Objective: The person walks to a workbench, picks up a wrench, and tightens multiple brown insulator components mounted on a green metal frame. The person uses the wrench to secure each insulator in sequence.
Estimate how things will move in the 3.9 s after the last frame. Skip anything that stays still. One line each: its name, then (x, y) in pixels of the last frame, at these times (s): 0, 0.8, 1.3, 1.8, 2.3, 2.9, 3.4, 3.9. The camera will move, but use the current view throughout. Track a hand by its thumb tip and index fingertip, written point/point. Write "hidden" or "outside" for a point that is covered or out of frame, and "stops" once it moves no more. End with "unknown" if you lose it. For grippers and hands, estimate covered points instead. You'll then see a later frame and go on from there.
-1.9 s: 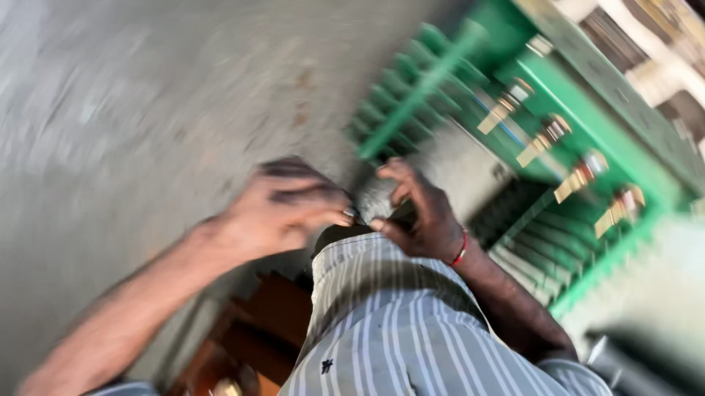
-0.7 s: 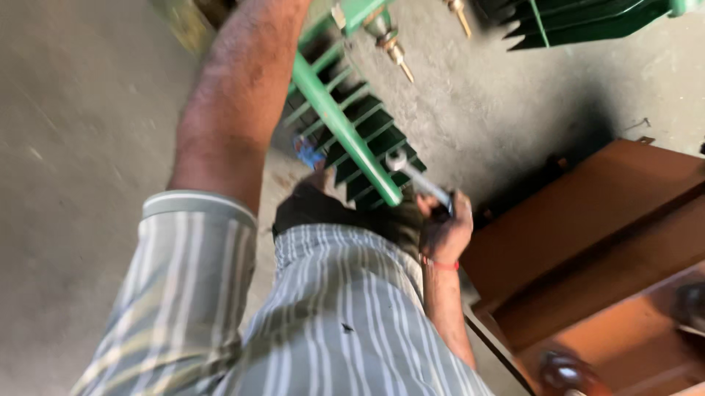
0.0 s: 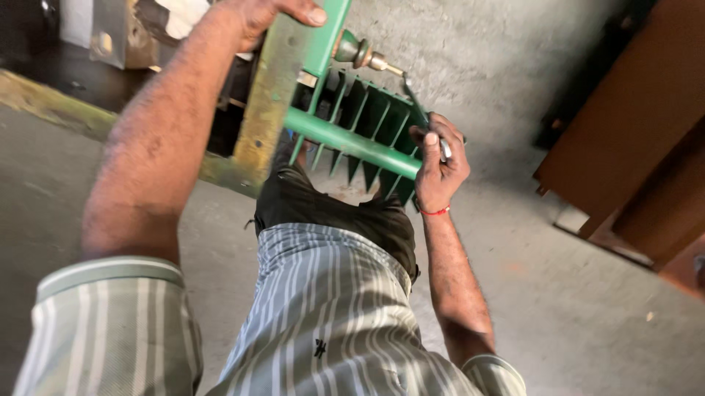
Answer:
steel open-ended wrench: (425, 117) (391, 115) (377, 109) (466, 22) (365, 110) (444, 46) (357, 117) (358, 118)
left hand: (318, 21)/(326, 26) (326, 23)/(337, 20) (315, 23)/(312, 3) (328, 25)/(315, 22) (306, 21)/(308, 1) (302, 14)/outside (286, 22)/(294, 4) (281, 33)/(293, 16)
right hand: (432, 138)/(434, 128) (388, 134)/(398, 124) (370, 137)/(378, 123) (503, 6)/(473, 29) (356, 135)/(366, 122) (487, 36)/(459, 54) (341, 133)/(358, 125) (352, 141)/(359, 134)

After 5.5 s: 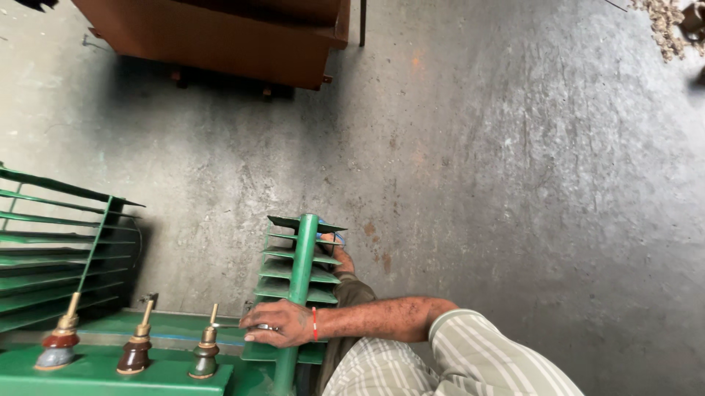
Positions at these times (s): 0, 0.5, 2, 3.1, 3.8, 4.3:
steel open-ended wrench: (245, 327) (261, 328) (149, 286) (150, 292) (211, 337) hidden
left hand: (157, 381)/(174, 366) (148, 336)/(172, 322) (156, 392)/(184, 368) (167, 392)/(184, 374) outside outside
right hand: (253, 341)/(246, 329) (268, 340)/(263, 327) (107, 274)/(130, 276) (78, 279)/(110, 275) (222, 344)/(221, 335) unknown

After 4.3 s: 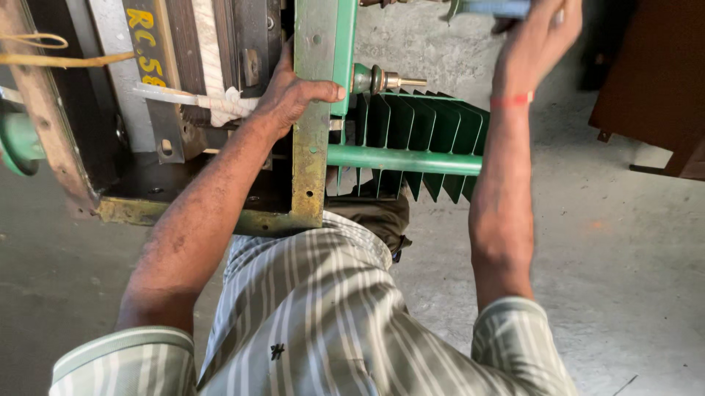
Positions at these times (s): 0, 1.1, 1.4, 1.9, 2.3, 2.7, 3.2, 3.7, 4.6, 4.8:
steel open-ended wrench: hidden (421, 31) (450, 101) (403, 123) (411, 121) (418, 118) (404, 105) (406, 78) (409, 16) (418, 48)
left hand: (339, 98)/(309, 28) (336, 96)/(310, 28) (333, 96)/(311, 30) (331, 105)/(313, 45) (335, 102)/(317, 38) (335, 98)/(314, 36) (335, 106)/(315, 44) (338, 92)/(314, 24) (335, 104)/(309, 32) (338, 91)/(315, 24)

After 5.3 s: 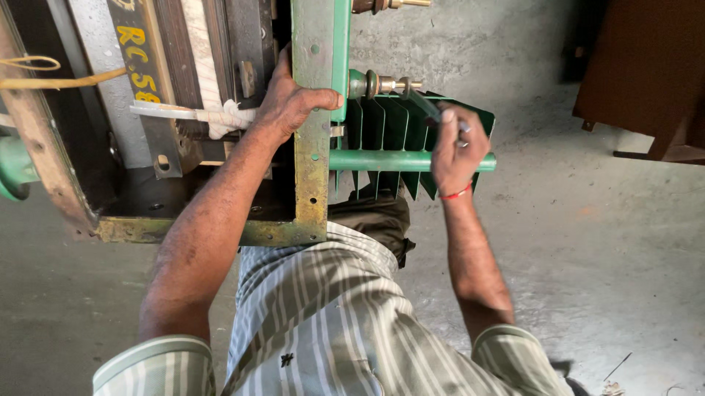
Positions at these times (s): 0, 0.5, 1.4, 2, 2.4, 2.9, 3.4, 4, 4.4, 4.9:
steel open-ended wrench: (431, 111) (405, 124) (419, 119) (425, 63) (484, 31) (392, 122) (392, 32) (447, 93) (395, 123) (406, 87)
left hand: (336, 103)/(306, 37) (333, 119)/(307, 60) (333, 102)/(304, 36) (335, 114)/(300, 41) (334, 94)/(306, 32) (328, 98)/(299, 35) (334, 115)/(298, 47) (331, 95)/(306, 32) (332, 104)/(301, 39) (335, 132)/(297, 64)
right hand: (451, 109)/(447, 108) (414, 141)/(408, 134) (424, 119)/(426, 111) (409, 24)/(413, 36) outside/(500, 7) (392, 139)/(398, 123) outside (468, 95)/(458, 88) (400, 146)/(400, 134) (438, 83)/(421, 115)

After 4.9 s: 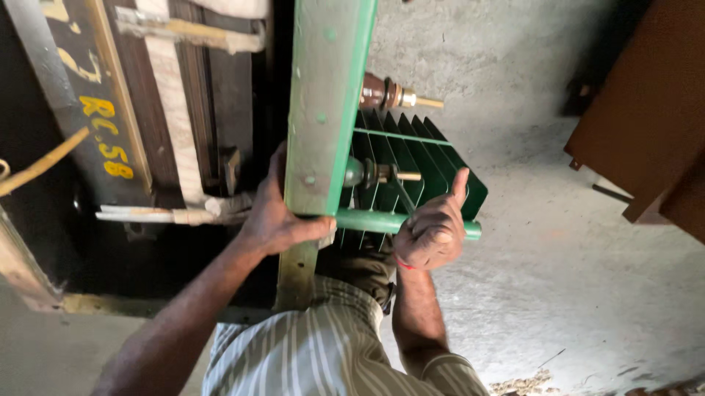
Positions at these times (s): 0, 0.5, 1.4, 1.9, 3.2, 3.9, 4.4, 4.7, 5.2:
steel open-ended wrench: (410, 205) (415, 112) (392, 211) (424, 158) (450, 24) (418, 133) (458, 24) (407, 66) (449, 141)
left hand: (330, 223)/(296, 138) (338, 197)/(309, 107) (319, 203)/(300, 118) (326, 192)/(303, 103) (336, 98)/(323, 32) (338, 89)/(314, 20) (334, 95)/(313, 22) (328, 95)/(313, 21) (343, 67)/(326, 3)
right hand: (443, 222)/(420, 230) (432, 38)/(443, 56) (394, 241)/(385, 227) (433, 113)/(426, 128) outside (416, 148)/(422, 131) outside (396, 19)/(383, 22) (487, 176)/(464, 143)

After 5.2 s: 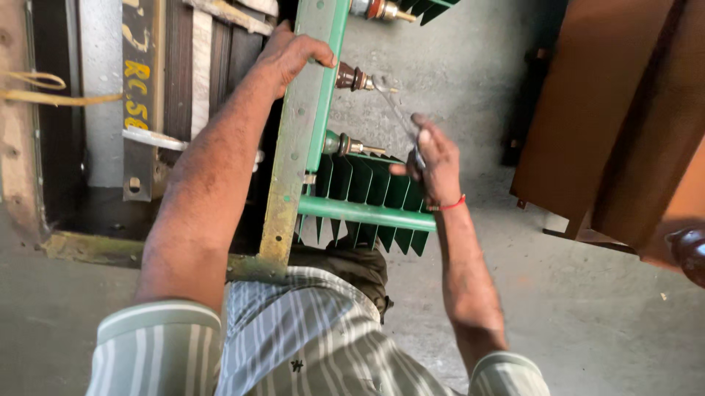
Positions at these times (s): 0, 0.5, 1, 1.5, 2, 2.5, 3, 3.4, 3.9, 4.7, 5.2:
steel open-ended wrench: (401, 119) (380, 136) (380, 122) (390, 67) (444, 62) (378, 126) (388, 45) (436, 86) (378, 127) (435, 79) (379, 119)
left hand: (325, 66)/(314, 36) (329, 71)/(314, 36) (332, 71)/(305, 33) (330, 74)/(311, 48) (333, 70)/(316, 37) (331, 76)/(307, 44) (335, 73)/(309, 41) (334, 70)/(312, 38) (331, 83)/(308, 50) (334, 73)/(315, 43) (332, 80)/(309, 48)
right hand: (430, 138)/(413, 125) (371, 154)/(358, 141) (369, 134)/(354, 129) outside/(404, 21) (480, 20)/(458, 45) (382, 136)/(381, 124) outside (465, 68)/(445, 74) (379, 146)/(379, 136) (473, 52)/(449, 68) (380, 137)/(381, 125)

